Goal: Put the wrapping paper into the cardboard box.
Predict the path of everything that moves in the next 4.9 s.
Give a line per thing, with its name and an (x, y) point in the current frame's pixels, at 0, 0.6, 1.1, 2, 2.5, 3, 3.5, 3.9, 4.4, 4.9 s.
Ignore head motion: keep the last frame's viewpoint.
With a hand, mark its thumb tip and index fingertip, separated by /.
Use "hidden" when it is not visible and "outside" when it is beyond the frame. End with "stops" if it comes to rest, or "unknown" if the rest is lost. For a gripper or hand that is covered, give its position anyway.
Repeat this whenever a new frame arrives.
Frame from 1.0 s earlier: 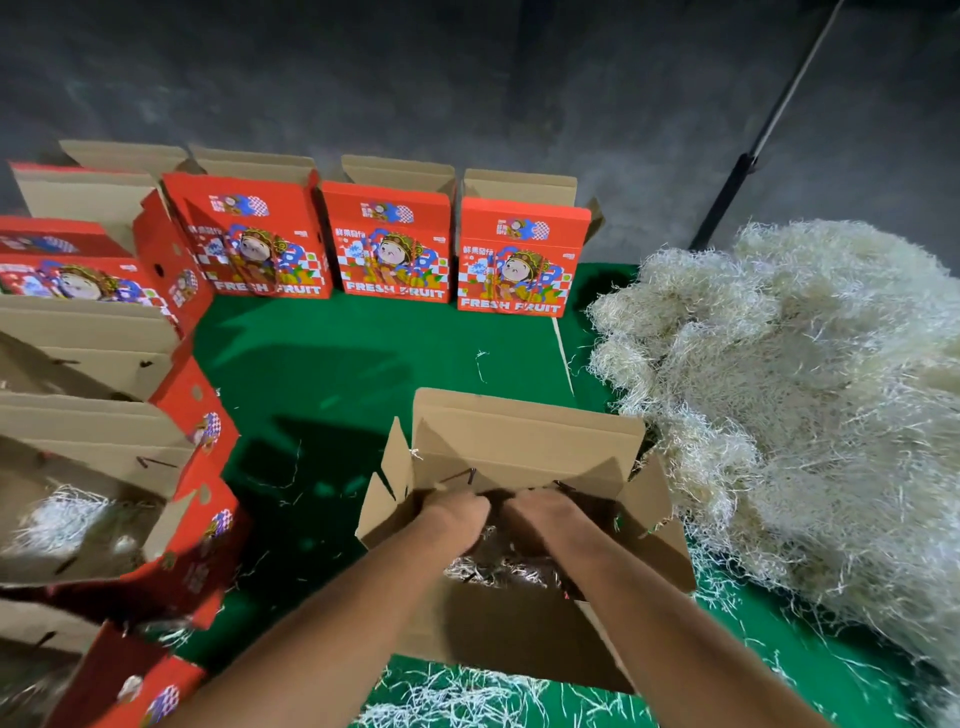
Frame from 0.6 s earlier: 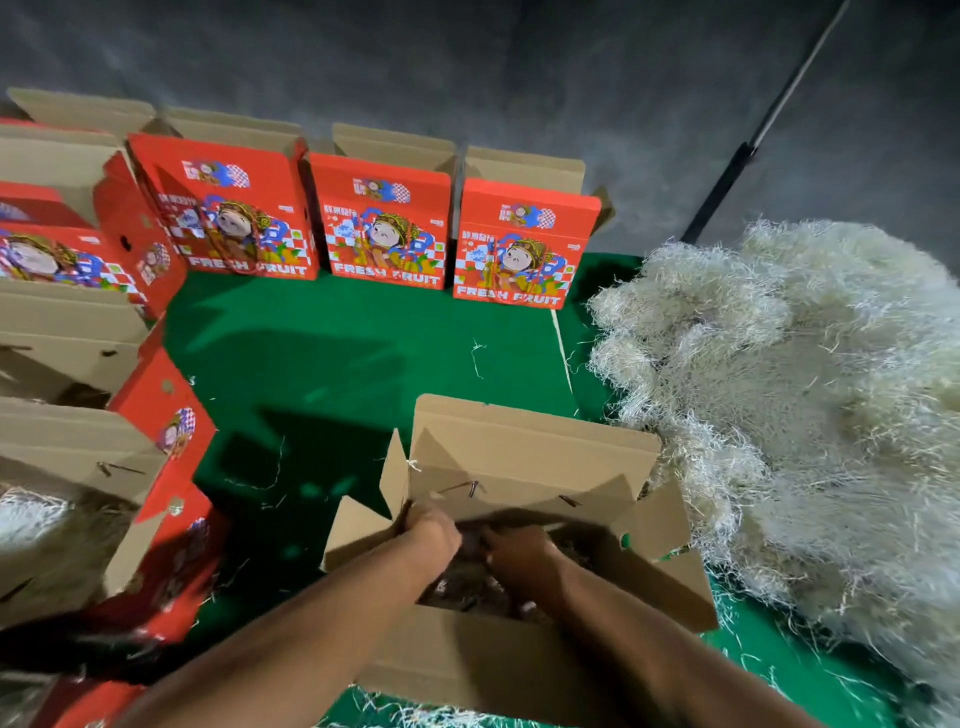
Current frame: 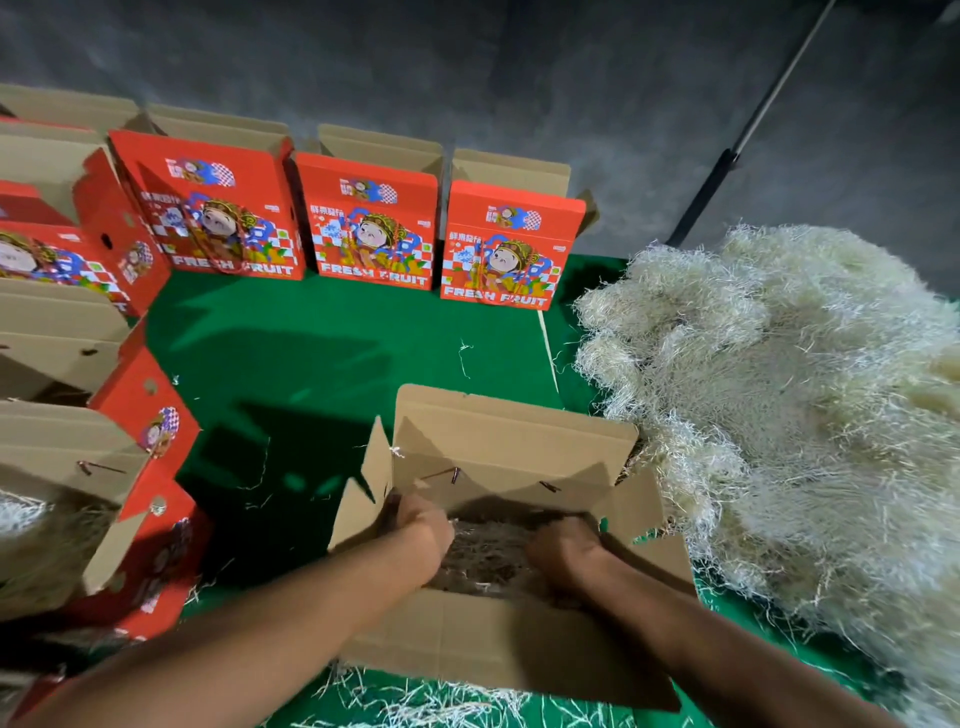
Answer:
red cardboard fruit box: (507, 548) (507, 548) (507, 548) (507, 548) (507, 548) (507, 548) (507, 548) (507, 548) (528, 593) (509, 569)
bunch of shredded wrapping paper: (487, 555) (484, 554) (491, 552) (486, 574) (485, 556) (490, 567) (493, 561) (516, 562) (516, 562) (494, 562)
left hand: (424, 537)/(432, 526) (416, 570)/(420, 561) (445, 579)/(463, 559) (416, 557)/(426, 529) (420, 574)/(427, 558) (423, 564)/(435, 531) (423, 579)/(423, 591) (488, 546)/(463, 575) (464, 584)/(465, 561) (418, 565)/(384, 526)
right hand: (548, 555)/(552, 548) (526, 601)/(527, 584) (519, 598)/(511, 589) (548, 580)/(546, 561) (496, 605)/(497, 599) (541, 596)/(542, 575) (524, 591)/(532, 582) (562, 559)/(554, 556) (633, 574)/(626, 526) (641, 537)/(636, 550)

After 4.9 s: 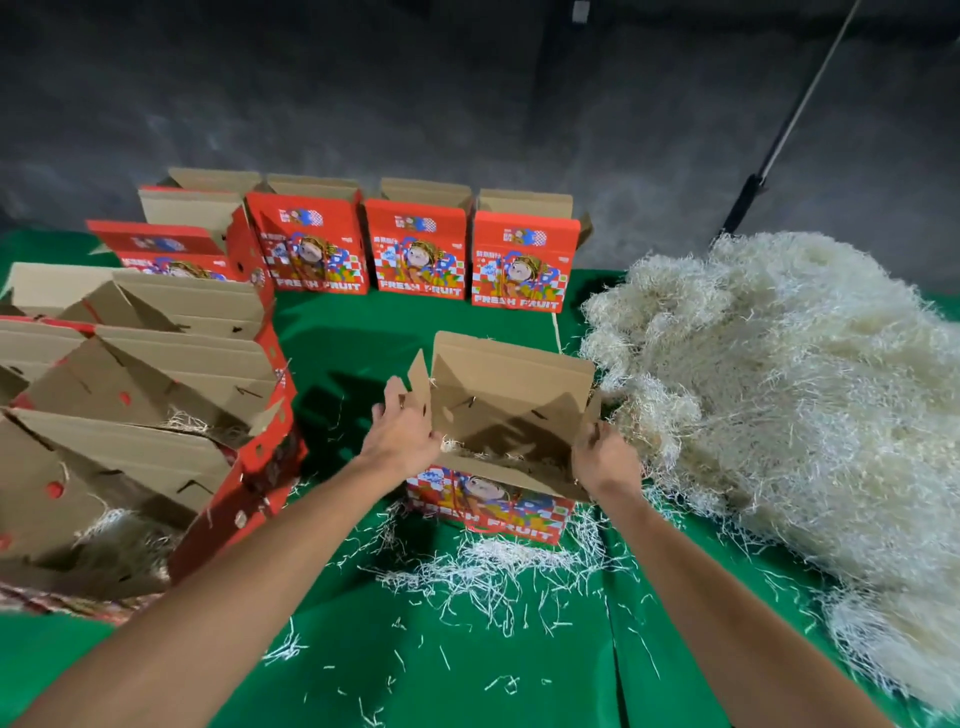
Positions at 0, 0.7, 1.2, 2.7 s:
red cardboard fruit box: (498, 447) (402, 364) (366, 341) (207, 309)
bunch of shredded wrapping paper: (492, 455) (419, 375) (374, 354) (201, 334)
left hand: (437, 431)/(418, 411) (349, 347)/(345, 332) (309, 321)/(305, 316) (299, 304)/(301, 305)
right hand: (586, 426)/(587, 441) (472, 342)/(470, 360) (440, 315)/(440, 330) (281, 329)/(283, 330)

